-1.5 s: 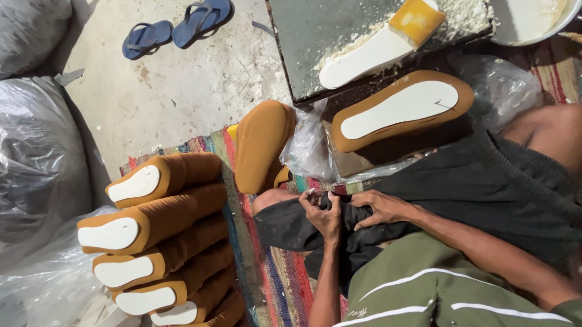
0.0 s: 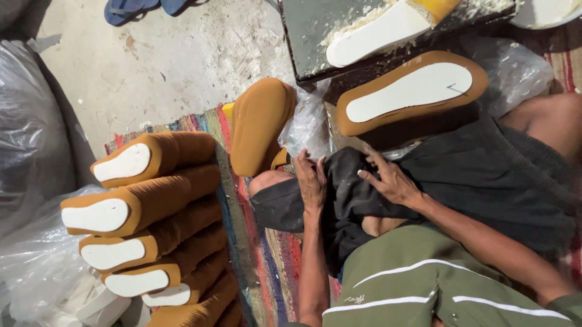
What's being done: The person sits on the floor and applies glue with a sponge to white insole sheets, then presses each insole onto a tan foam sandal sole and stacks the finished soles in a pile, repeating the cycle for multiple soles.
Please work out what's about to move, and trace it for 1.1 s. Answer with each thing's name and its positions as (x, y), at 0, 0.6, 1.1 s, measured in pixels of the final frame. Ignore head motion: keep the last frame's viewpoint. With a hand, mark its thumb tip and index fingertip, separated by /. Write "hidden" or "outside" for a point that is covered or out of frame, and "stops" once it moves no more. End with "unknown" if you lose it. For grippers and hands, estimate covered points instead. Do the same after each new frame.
black cloth: (423, 180) (406, 174) (397, 199)
left hand: (322, 159)/(305, 149) (320, 222)/(314, 209) (311, 185)/(301, 174)
right hand: (358, 177)/(364, 152) (383, 212)/(378, 204) (376, 173)/(375, 166)

